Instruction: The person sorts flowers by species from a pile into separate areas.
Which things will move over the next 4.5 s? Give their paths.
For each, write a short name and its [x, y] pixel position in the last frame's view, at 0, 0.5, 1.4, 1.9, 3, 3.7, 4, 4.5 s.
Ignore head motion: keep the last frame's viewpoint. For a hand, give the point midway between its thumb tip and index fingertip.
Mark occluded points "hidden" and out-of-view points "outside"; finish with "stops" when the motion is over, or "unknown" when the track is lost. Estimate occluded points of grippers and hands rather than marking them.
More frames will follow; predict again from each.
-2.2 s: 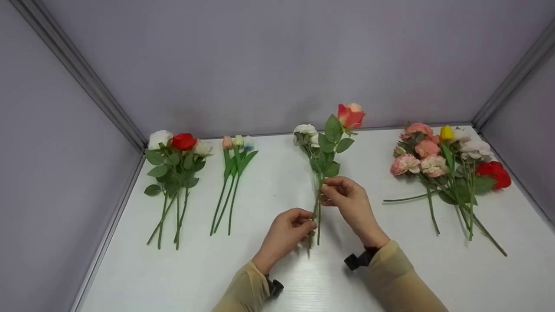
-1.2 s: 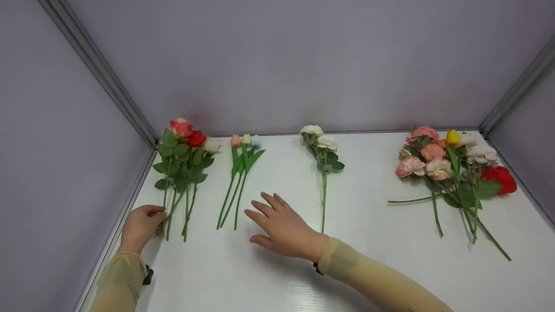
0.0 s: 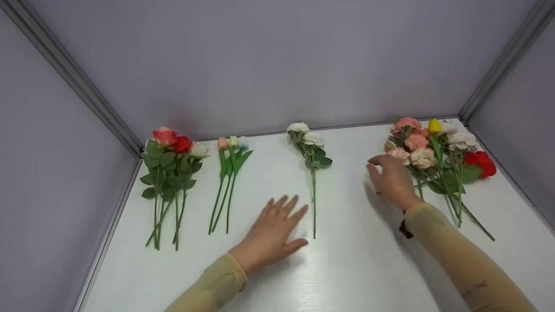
pale blush peony stem: [460, 159] [459, 160] [467, 151] [409, 130] [338, 145] [342, 149] [338, 149] [334, 147]
left hand: [306, 220] [387, 254] [390, 252] [359, 223] [335, 230] [334, 225] [334, 223] [334, 219]
right hand: [367, 164] [454, 182] [460, 180] [398, 166] [336, 169] [339, 170] [336, 170] [334, 175]

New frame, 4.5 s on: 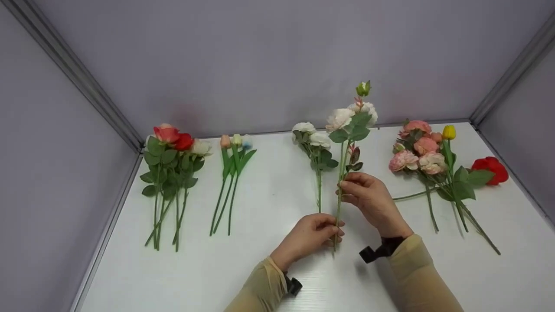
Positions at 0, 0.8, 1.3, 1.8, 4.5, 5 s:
pale blush peony stem: [346, 153] [339, 152] [337, 151] [310, 161] stops
yellow tulip: [451, 167] [451, 167] [451, 167] [451, 167] hidden [370, 158]
left hand: [341, 225] [339, 225] [337, 223] [325, 237] [390, 236] [347, 207]
right hand: [342, 180] [337, 179] [334, 183] [322, 185] unknown

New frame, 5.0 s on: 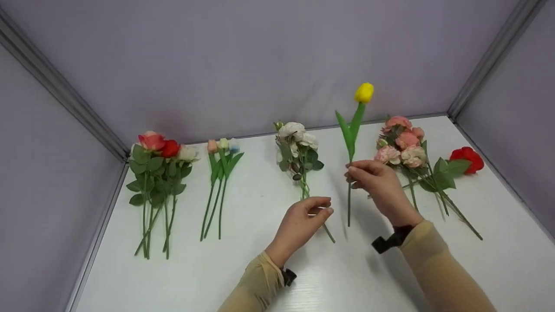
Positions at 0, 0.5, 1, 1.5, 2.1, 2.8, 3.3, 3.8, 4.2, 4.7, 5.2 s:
yellow tulip: [351, 154] [325, 158] [324, 164] [324, 162] [324, 162] [325, 164] [283, 173] [235, 182] stops
left hand: [333, 203] [326, 216] [329, 225] [326, 219] [322, 220] [320, 213] [276, 215] [225, 212] [225, 214] [237, 205] [325, 228]
right hand: [350, 166] [324, 173] [323, 175] [323, 174] [324, 175] [323, 174] [296, 191] [259, 210] [261, 220] [316, 188] [423, 157]

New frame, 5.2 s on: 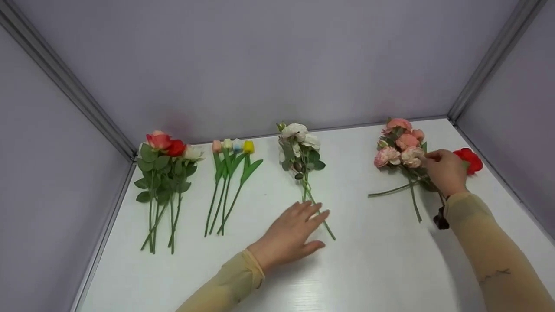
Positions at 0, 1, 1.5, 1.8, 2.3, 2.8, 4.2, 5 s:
peach pink tulip: [429, 163] [436, 156] [360, 154] [331, 160] [326, 167] [331, 168] [298, 177] [218, 181]
left hand: [326, 224] [373, 239] [336, 209] [325, 210] [325, 220] [326, 224] [287, 213] [222, 203]
right hand: [422, 158] [429, 160] [358, 162] [328, 171] [325, 176] [330, 173] [302, 184] [261, 212]

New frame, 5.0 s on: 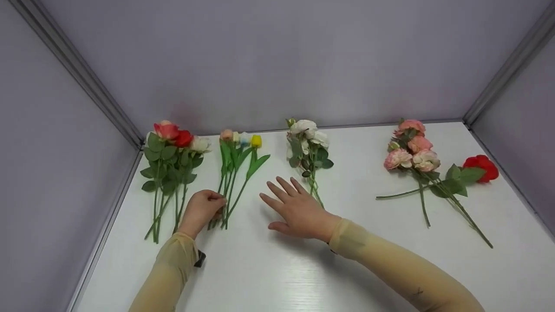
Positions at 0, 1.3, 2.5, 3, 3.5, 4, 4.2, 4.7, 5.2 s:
pink and cream peony stem: [428, 175] [427, 176] [419, 165] [346, 148] [328, 153] [331, 157] [333, 157] [331, 156] [338, 156]
left hand: [227, 197] [386, 262] [380, 244] [342, 215] [333, 222] [334, 224] [333, 221] [332, 219] [329, 221]
right hand: [266, 208] [446, 191] [428, 185] [347, 174] [329, 178] [331, 177] [331, 177] [333, 170] [328, 177]

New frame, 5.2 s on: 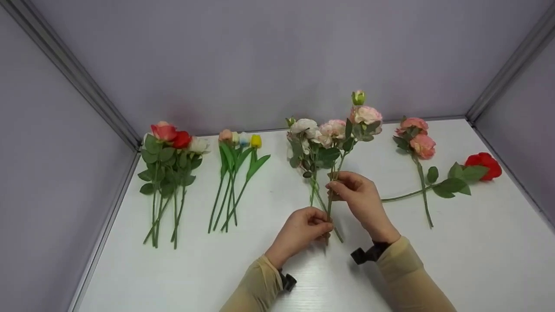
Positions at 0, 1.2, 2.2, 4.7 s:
pink and cream peony stem: [341, 157] [329, 163] stops
left hand: [331, 223] [317, 229] unknown
right hand: [330, 179] [326, 177] [325, 183] [451, 189]

